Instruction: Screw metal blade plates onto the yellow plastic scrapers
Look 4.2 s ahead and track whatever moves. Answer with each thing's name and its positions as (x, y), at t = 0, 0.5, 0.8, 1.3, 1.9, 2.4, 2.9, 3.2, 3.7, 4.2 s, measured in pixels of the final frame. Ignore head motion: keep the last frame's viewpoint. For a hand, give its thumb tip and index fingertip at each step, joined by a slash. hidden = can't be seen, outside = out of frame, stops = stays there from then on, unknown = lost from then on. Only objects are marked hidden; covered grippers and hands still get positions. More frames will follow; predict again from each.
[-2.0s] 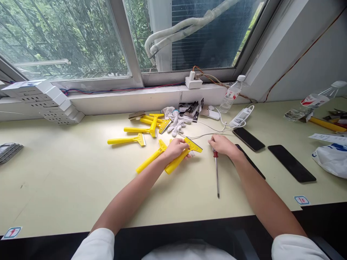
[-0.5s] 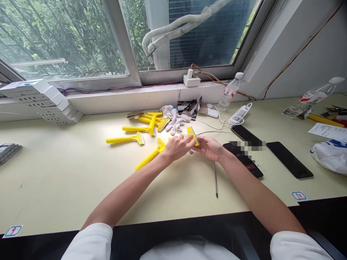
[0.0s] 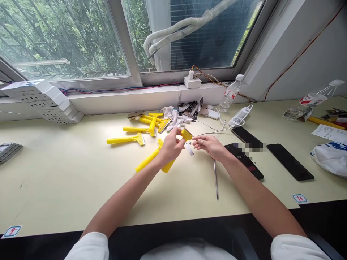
red-handled screwdriver: (215, 172) (215, 172) (215, 164) (201, 137) (200, 139) (199, 139) (183, 138) (164, 137) (172, 137) (172, 140)
yellow plastic scraper: (176, 150) (166, 171) (166, 173) stops
left hand: (185, 141)/(186, 137) (175, 160)/(173, 161) (176, 162)/(174, 162) (179, 162)/(178, 165) (179, 162)/(178, 164) (179, 161)/(177, 163) (176, 161)/(174, 162) (175, 160)/(172, 163) (174, 160)/(172, 161) (176, 161)/(173, 164)
right hand: (197, 140)/(193, 140) (203, 137)/(204, 133) (207, 146)/(212, 147) (223, 128)/(230, 124) (222, 131)/(229, 126) (222, 131)/(229, 126) (206, 132)/(207, 129) (191, 124)/(202, 130) (202, 129)/(211, 132) (202, 134)/(206, 136)

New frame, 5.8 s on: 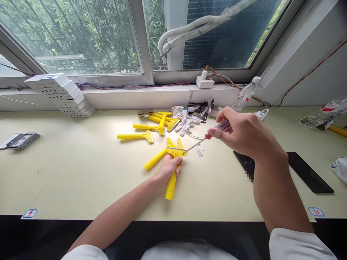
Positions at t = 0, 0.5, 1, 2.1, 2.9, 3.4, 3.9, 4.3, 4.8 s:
red-handled screwdriver: (206, 137) (206, 140) (218, 132) (228, 127) (242, 131) (223, 172) (224, 173) (226, 177) (226, 177)
yellow plastic scraper: (173, 172) (173, 172) hidden (194, 157) (194, 158) (192, 149) (190, 151) (190, 150) (179, 150)
metal scraper blade: hidden hidden hidden hidden hidden hidden (207, 148) (210, 147) (201, 155)
small yellow clamp plate: hidden hidden hidden hidden hidden hidden (204, 149) (205, 148) (194, 146)
right hand: (214, 130)/(218, 125) (217, 137)/(217, 130) (228, 126)/(230, 118) (232, 116)/(240, 117) (252, 110)/(256, 118) (213, 144)/(220, 148) (214, 142)/(216, 145) (207, 145)/(213, 150) (200, 152)/(205, 159)

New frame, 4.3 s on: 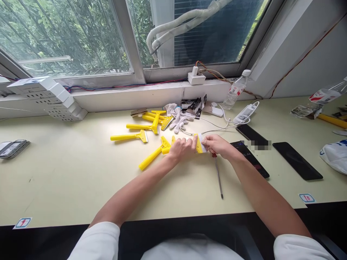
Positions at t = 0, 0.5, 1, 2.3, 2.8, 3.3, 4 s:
red-handled screwdriver: (217, 169) (217, 169) (217, 169) (217, 167) (242, 125) (231, 110) (192, 129)
yellow plastic scraper: (183, 147) (172, 148) (180, 148) (154, 155) stops
yellow plastic scraper: (130, 136) (130, 136) (130, 136) (127, 139) (151, 176) (172, 170) (172, 174)
metal scraper blade: (202, 143) (193, 151) stops
small yellow clamp plate: (198, 144) (187, 143) (195, 143) (180, 145) stops
left hand: (188, 145)/(196, 137) (178, 143)/(185, 135) (186, 144)/(186, 145) (135, 138)/(138, 133) (159, 160)/(163, 148) (181, 168)/(177, 157) (181, 169)/(182, 158)
right hand: (200, 141)/(206, 146) (194, 149)/(199, 155) (193, 146)/(197, 144) (211, 148)/(216, 148) (254, 100)/(257, 95) (243, 88)/(258, 85) (197, 113)/(208, 107)

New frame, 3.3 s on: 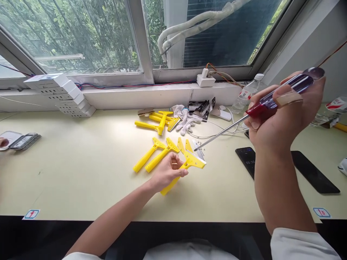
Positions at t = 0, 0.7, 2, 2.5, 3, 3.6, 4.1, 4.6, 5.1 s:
red-handled screwdriver: (250, 114) (208, 132) (201, 135) (207, 139) (209, 137) stops
yellow plastic scraper: (181, 172) (180, 176) (179, 176) (179, 180) stops
left hand: (190, 171)/(184, 159) (189, 171)/(189, 160) (187, 171)/(189, 162) (189, 173)/(189, 168) stops
right hand: (267, 93)/(283, 89) (213, 116)/(224, 110) (205, 125)/(210, 114) (215, 114)/(231, 129) (222, 112)/(228, 126) (221, 111)/(228, 126) (221, 112)/(228, 127) (220, 112)/(224, 127) (220, 112)/(228, 126)

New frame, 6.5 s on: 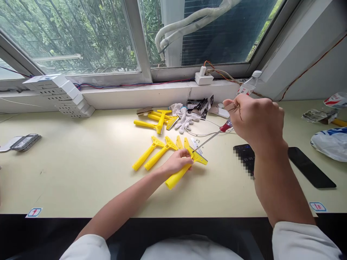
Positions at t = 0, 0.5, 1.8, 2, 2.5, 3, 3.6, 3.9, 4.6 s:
red-handled screwdriver: (220, 131) (227, 119) (226, 118) (242, 109) (230, 162) (227, 171) (236, 137) (238, 122) (227, 123)
yellow plastic scraper: (185, 168) (198, 154) (198, 152) (198, 151) (189, 146) (189, 145) (187, 147) (180, 161) (179, 165)
left hand: (194, 162)/(194, 159) (206, 150)/(203, 146) (205, 148)/(202, 145) (204, 148)/(202, 144) (199, 141)/(198, 135) (191, 144)/(197, 144) (195, 145)/(198, 139) (191, 157)/(187, 155) (190, 159)/(184, 157)
right hand: (229, 105)/(230, 110) (233, 99)/(241, 101) (231, 103)/(233, 97) (251, 92)/(256, 82) (225, 135)/(227, 139) (217, 145)/(219, 146) (245, 116)/(242, 116) (263, 94)/(260, 95) (247, 95)/(244, 98)

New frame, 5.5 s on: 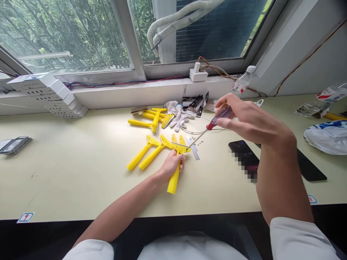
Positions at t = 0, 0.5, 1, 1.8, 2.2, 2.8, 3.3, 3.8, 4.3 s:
red-handled screwdriver: (208, 129) (218, 116) (220, 114) (222, 117) (221, 117) (223, 145) (224, 162) (224, 170) (224, 170)
yellow plastic scraper: (177, 166) (183, 153) (186, 153) (190, 153) (188, 151) (186, 151) (181, 150) (173, 162) (170, 165)
metal scraper blade: hidden hidden hidden hidden hidden hidden (191, 132) (187, 143) (193, 146)
left hand: (185, 160)/(180, 157) (192, 149)/(187, 146) unknown
right hand: (215, 119)/(218, 116) (228, 97)/(227, 96) (226, 98)/(223, 96) (224, 96)/(228, 94) (222, 102)/(224, 96) unknown

